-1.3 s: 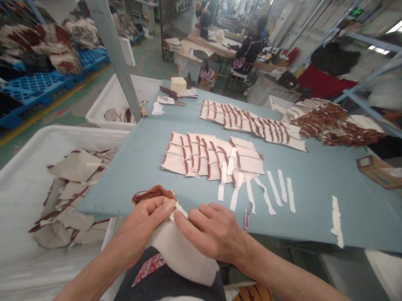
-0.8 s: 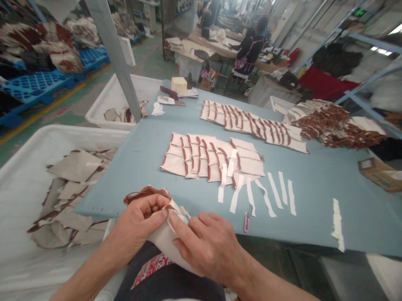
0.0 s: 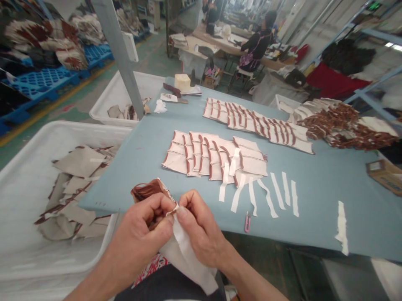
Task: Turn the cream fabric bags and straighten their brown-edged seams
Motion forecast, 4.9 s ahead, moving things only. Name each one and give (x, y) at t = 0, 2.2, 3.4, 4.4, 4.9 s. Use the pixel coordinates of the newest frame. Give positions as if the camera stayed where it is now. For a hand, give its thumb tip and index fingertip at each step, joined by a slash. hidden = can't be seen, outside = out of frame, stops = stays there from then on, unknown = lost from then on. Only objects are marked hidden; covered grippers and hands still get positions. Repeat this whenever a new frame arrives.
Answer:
cream fabric bag with brown lining: (173, 238) (187, 245) (184, 260) (210, 280) (191, 269)
white fabric strip: (182, 240) (174, 277) (173, 281) outside hidden
right hand: (178, 207)/(181, 217) (182, 237)/(188, 237) (194, 241)/(202, 251) (216, 255)/(218, 269) (221, 247)/(222, 258)

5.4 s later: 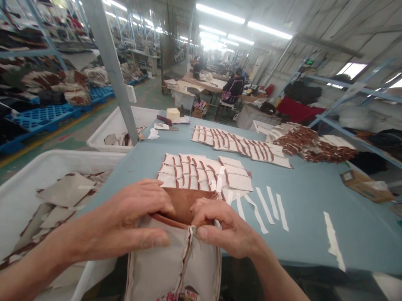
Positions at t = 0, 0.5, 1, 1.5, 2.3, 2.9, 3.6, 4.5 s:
cream fabric bag with brown lining: (176, 255) (179, 266) (174, 281) (174, 282) (171, 279) (177, 278) (167, 280) (159, 266)
right hand: (190, 231)/(199, 241) (189, 246)/(197, 241) (180, 256)/(196, 243) (184, 246)/(197, 245) (188, 231)/(189, 239) (188, 234)/(189, 242) (184, 225)/(186, 224) (169, 244)/(178, 220)

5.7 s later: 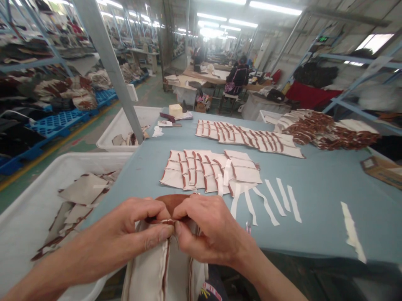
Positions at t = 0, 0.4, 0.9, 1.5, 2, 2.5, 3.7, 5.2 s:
cream fabric bag with brown lining: (166, 261) (168, 258) (153, 255) (156, 248) (153, 241) (149, 234) (157, 230) (158, 213)
left hand: (169, 222)/(152, 240) (161, 234)/(152, 245) (158, 227)/(152, 245) (148, 226)/(163, 228) (140, 219)/(170, 218) (145, 209)/(142, 227) (174, 209)/(148, 219) (137, 187)/(137, 189)
right hand: (183, 222)/(176, 232) (189, 209)/(183, 211) (167, 236)/(167, 232) (167, 227)/(171, 228) (164, 217)/(168, 222) (166, 224)/(163, 226) (173, 213)/(178, 221) (181, 204)/(180, 208)

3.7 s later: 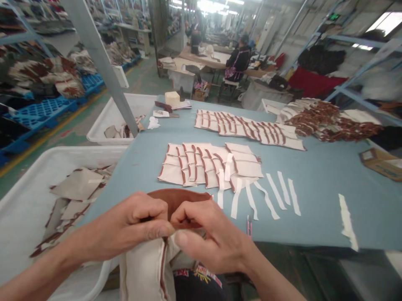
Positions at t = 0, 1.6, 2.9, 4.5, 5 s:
cream fabric bag with brown lining: (157, 255) (157, 237) (174, 258) (200, 256) (205, 256)
left hand: (177, 226)/(145, 237) (128, 202)/(130, 199) (167, 221)/(156, 245) (177, 222)/(175, 240) unknown
right hand: (175, 231)/(181, 239) (185, 223)/(185, 231) (185, 230)/(188, 233) (194, 227)/(202, 231) (198, 240)/(208, 240)

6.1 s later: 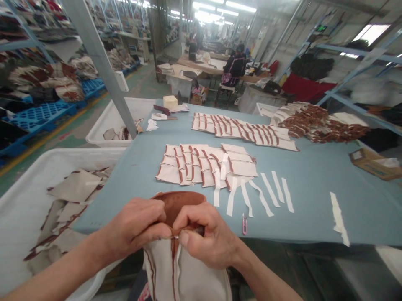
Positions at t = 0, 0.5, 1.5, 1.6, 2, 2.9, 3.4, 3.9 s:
cream fabric bag with brown lining: (183, 258) (189, 259) (180, 238) (186, 236) (193, 252) (201, 255) (196, 250) (193, 248)
left hand: (169, 232)/(154, 236) (178, 229)/(162, 244) (155, 202)/(152, 218) (160, 206)/(164, 217) (176, 226)/(175, 237) (188, 236)/(180, 252) (188, 226)/(182, 245) (186, 224)/(184, 242)
right hand: (185, 240)/(182, 245) (192, 232)/(189, 239) (202, 226)/(209, 224) (195, 228)/(201, 227) (188, 234)/(196, 234) (199, 241)/(206, 233) (199, 228)/(202, 228) (199, 222)/(201, 228)

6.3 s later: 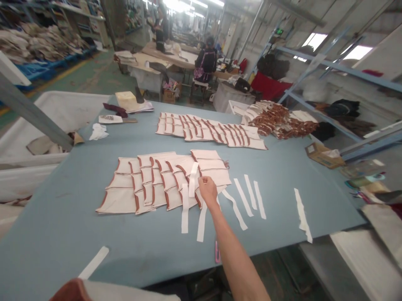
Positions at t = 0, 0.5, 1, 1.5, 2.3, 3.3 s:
cream fabric bag with brown lining: hidden hidden (84, 298) outside hidden hidden
white fabric strip: (193, 179) (193, 182) (164, 190) outside hidden hidden
right hand: (197, 180)/(201, 179) (191, 171)/(195, 170) (163, 190)/(162, 186) outside outside unknown

